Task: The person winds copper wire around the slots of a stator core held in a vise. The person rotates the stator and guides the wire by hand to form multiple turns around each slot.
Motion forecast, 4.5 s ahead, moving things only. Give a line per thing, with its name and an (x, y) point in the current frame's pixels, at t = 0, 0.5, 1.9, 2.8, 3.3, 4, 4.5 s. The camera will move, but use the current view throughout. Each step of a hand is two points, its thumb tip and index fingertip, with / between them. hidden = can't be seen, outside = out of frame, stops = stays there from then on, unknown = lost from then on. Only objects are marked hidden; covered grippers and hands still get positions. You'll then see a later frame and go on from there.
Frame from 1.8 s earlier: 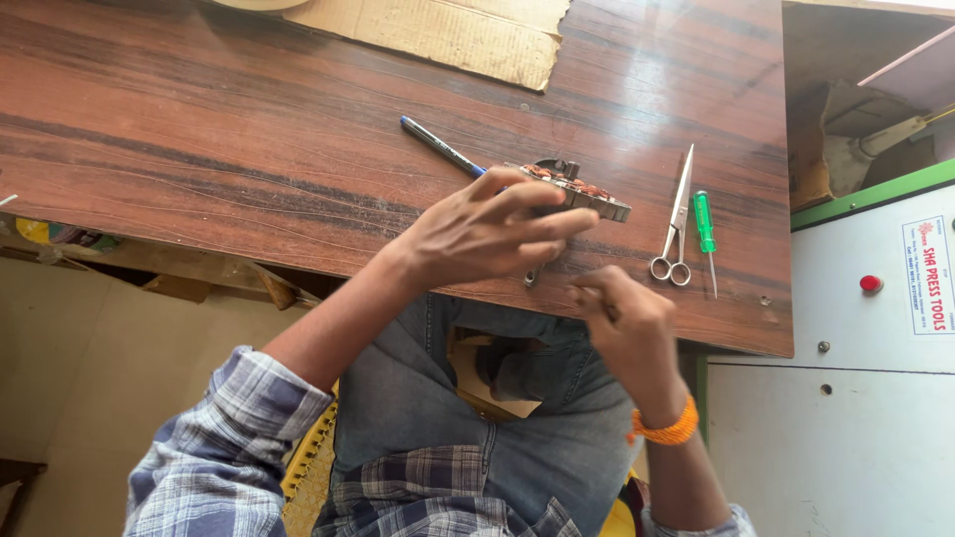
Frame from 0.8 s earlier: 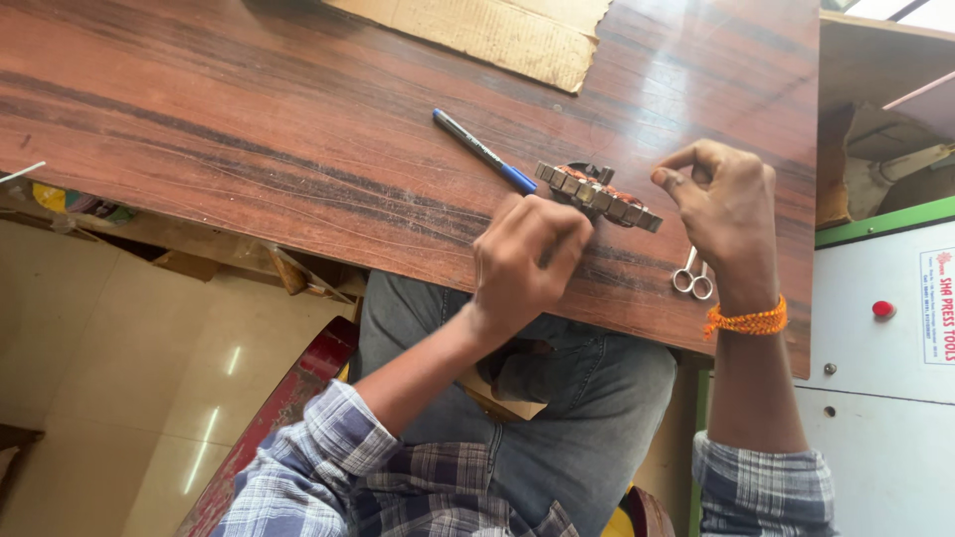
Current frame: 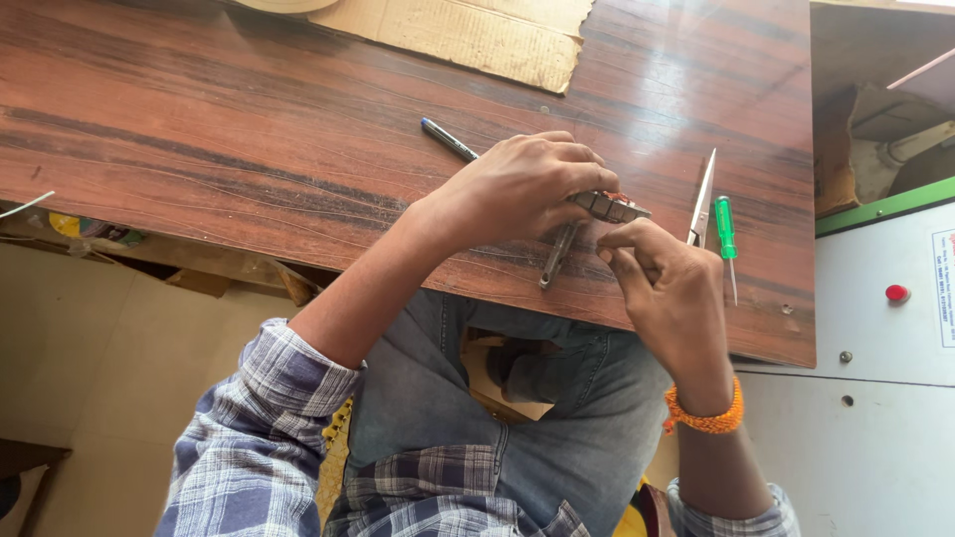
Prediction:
round stator core with copper coils: (600, 201) (596, 203) (587, 194) (595, 201) (591, 199) (573, 189) (587, 191)
thin copper wire: (609, 233) hidden (627, 182) (635, 220) hidden hidden (618, 164)
left hand: (586, 220)/(614, 181) (582, 216)/(614, 184) (579, 217)/(579, 219) (562, 222)/(605, 180) (562, 227)/(607, 175) (556, 234)/(556, 228) (572, 217)/(570, 216)
right hand: (613, 249)/(605, 242) (573, 264)/(570, 257) (643, 177)/(646, 175) (655, 238)/(647, 231) (569, 275)/(564, 263) (600, 188)/(609, 183) (632, 155)/(638, 150)

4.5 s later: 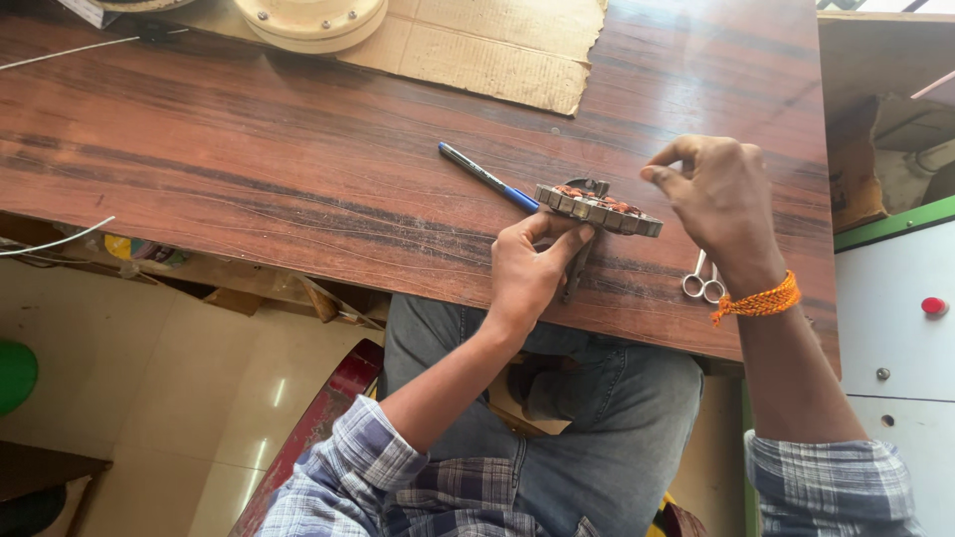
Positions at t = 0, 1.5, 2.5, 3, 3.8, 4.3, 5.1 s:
thin copper wire: (630, 180) hidden (627, 185) (657, 206) hidden hidden (481, 176)
left hand: (586, 233)/(584, 231) (571, 269)/(582, 262) (586, 228)/(585, 232) (580, 234)/(628, 171) (585, 233)/(610, 200) (573, 248)/(605, 199) (441, 121)/(443, 138)
right hand: (643, 171)/(649, 167) (622, 297)/(624, 286) (647, 168)/(653, 163) (689, 207)/(684, 206) (592, 290)/(591, 283) (586, 307)/(580, 302) (555, 332)/(549, 326)

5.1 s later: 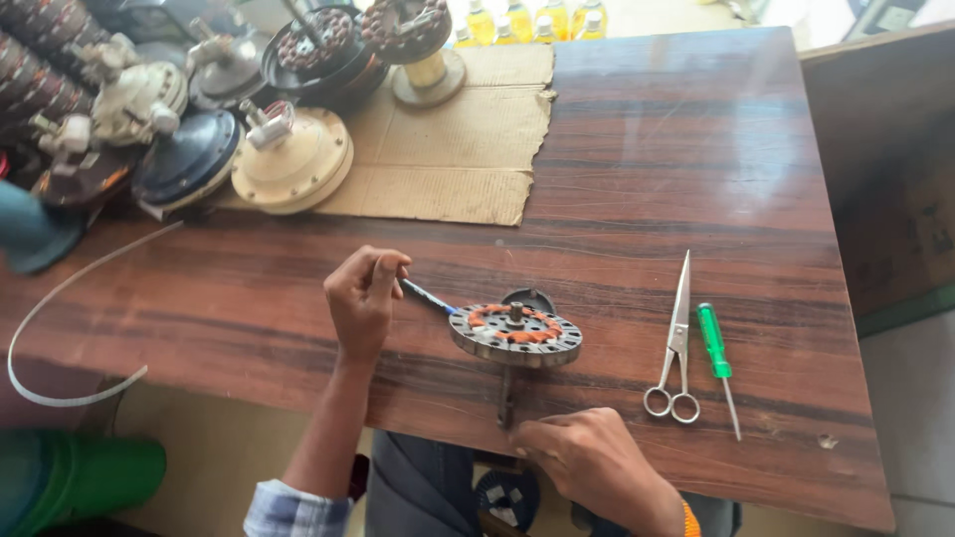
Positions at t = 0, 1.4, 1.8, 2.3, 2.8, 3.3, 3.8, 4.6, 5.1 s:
round stator core with copper coils: (515, 330) (515, 330) (515, 330) (515, 330) (515, 330) (515, 330) (517, 333) (540, 348) (540, 342)
thin copper wire: (436, 297) (492, 309) (493, 313) hidden hidden hidden (540, 282) (652, 299) (563, 380)
left hand: (391, 255)/(403, 265) (467, 296)/(465, 301) (473, 309)/(471, 309) (514, 394)/(534, 381) (541, 396)/(532, 379) (530, 361)/(514, 354) (525, 359)/(483, 345) (537, 330)/(561, 305) (530, 342)/(558, 314)
right hand: (531, 452)/(523, 445) (604, 366)/(598, 369) (583, 382)/(585, 375) (550, 400)/(555, 405) (559, 370)/(567, 371) (543, 283)/(553, 279) (542, 267)/(554, 265) (683, 279)/(688, 284) (589, 422)/(592, 413)

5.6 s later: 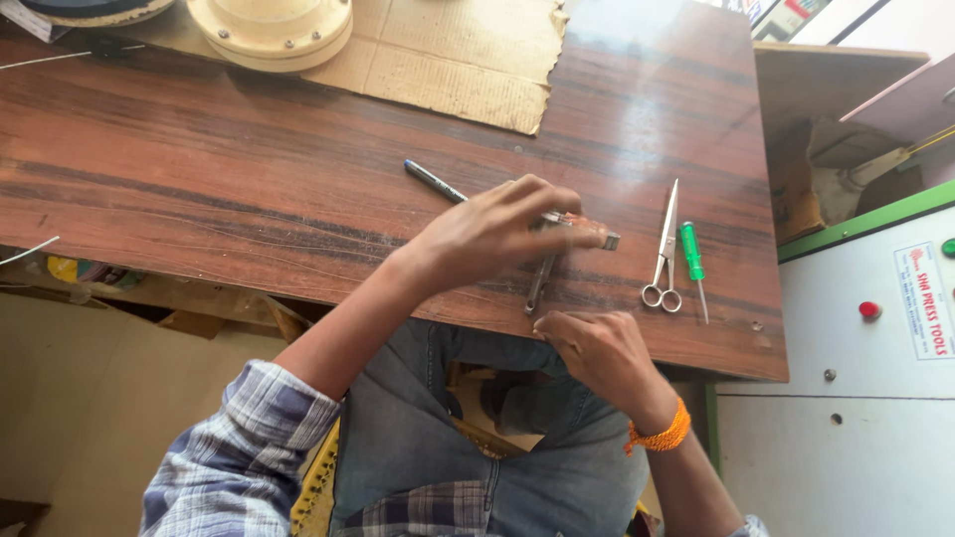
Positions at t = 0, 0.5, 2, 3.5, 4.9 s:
thin copper wire: hidden hidden (610, 259) (601, 191) hidden
left hand: (534, 245)/(597, 230) (541, 285)/(535, 271) (547, 243)/(591, 177) (550, 238)/(546, 240) (529, 269)/(541, 268)
right hand: (548, 334)/(541, 325) (591, 270)/(603, 266) (656, 288)/(652, 286) (613, 168)/(620, 167) (549, 345)/(549, 341)

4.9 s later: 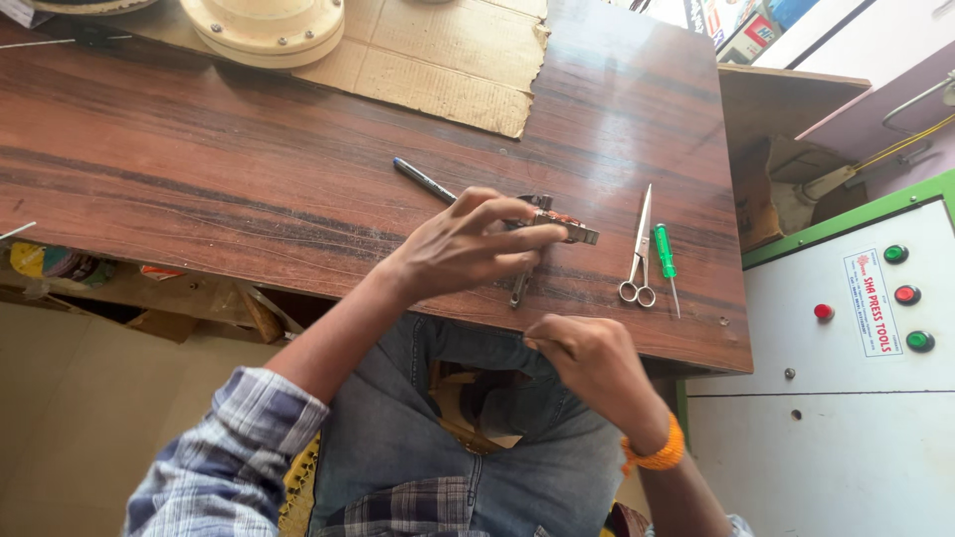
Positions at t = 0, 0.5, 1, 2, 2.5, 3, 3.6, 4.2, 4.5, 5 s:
thin copper wire: hidden hidden (590, 206) hidden hidden hidden (622, 209) hidden hidden hidden
left hand: (512, 266)/(524, 264) (523, 260)/(522, 259) (536, 234)/(527, 229) (538, 241)/(564, 203) (527, 280)/(529, 270) (535, 254)/(534, 258) (540, 240)/(581, 182) (539, 242)/(562, 205) (525, 260)/(555, 254) (529, 263)/(527, 260)
right hand: (532, 338)/(531, 334) (548, 194)/(553, 192) (611, 196)/(616, 196) (516, 318)/(524, 318) (601, 308)/(597, 304) (561, 182)/(567, 179) (659, 191)/(661, 193) (538, 331)/(538, 323) (529, 346)/(527, 341) (560, 207)/(570, 208)

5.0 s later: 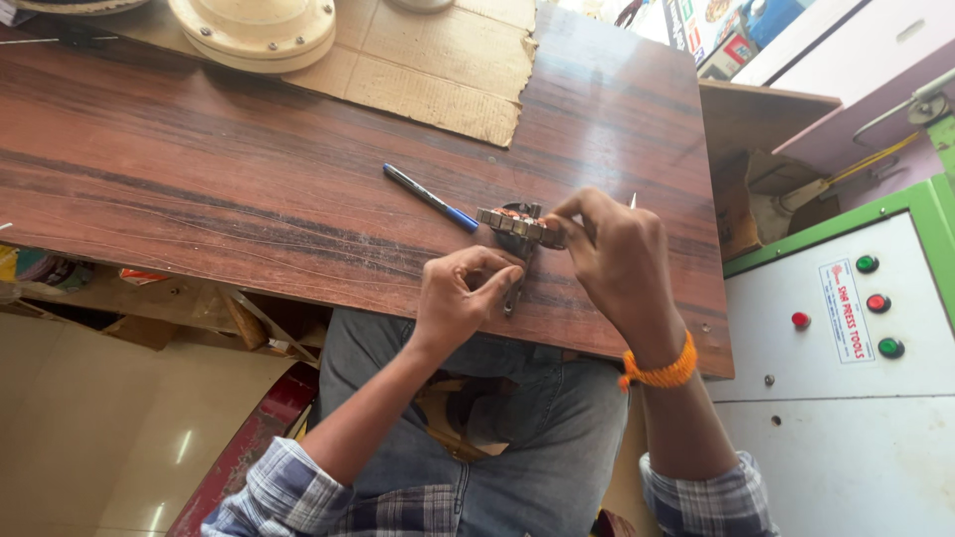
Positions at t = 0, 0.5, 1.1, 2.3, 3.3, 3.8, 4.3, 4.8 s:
round stator core with copper coils: (522, 225) (533, 228) (545, 234) (543, 236) (530, 228) (549, 236) stops
thin copper wire: hidden (571, 213) (607, 228) hidden hidden (598, 222) (566, 263) hidden
left hand: (517, 270)/(515, 267) (526, 243)/(523, 247) (517, 254)/(556, 204) (525, 247)/(569, 218) (518, 249)/(516, 256) (534, 250)/(566, 193) (529, 250)/(548, 214) (514, 281)/(525, 272)
right hand: (548, 215)/(557, 216) (584, 196)/(593, 195) (670, 224)/(661, 226) (515, 335)/(509, 330) (559, 188)/(565, 188) (629, 213)/(630, 216) (591, 295)/(592, 288) (529, 347)/(526, 344)

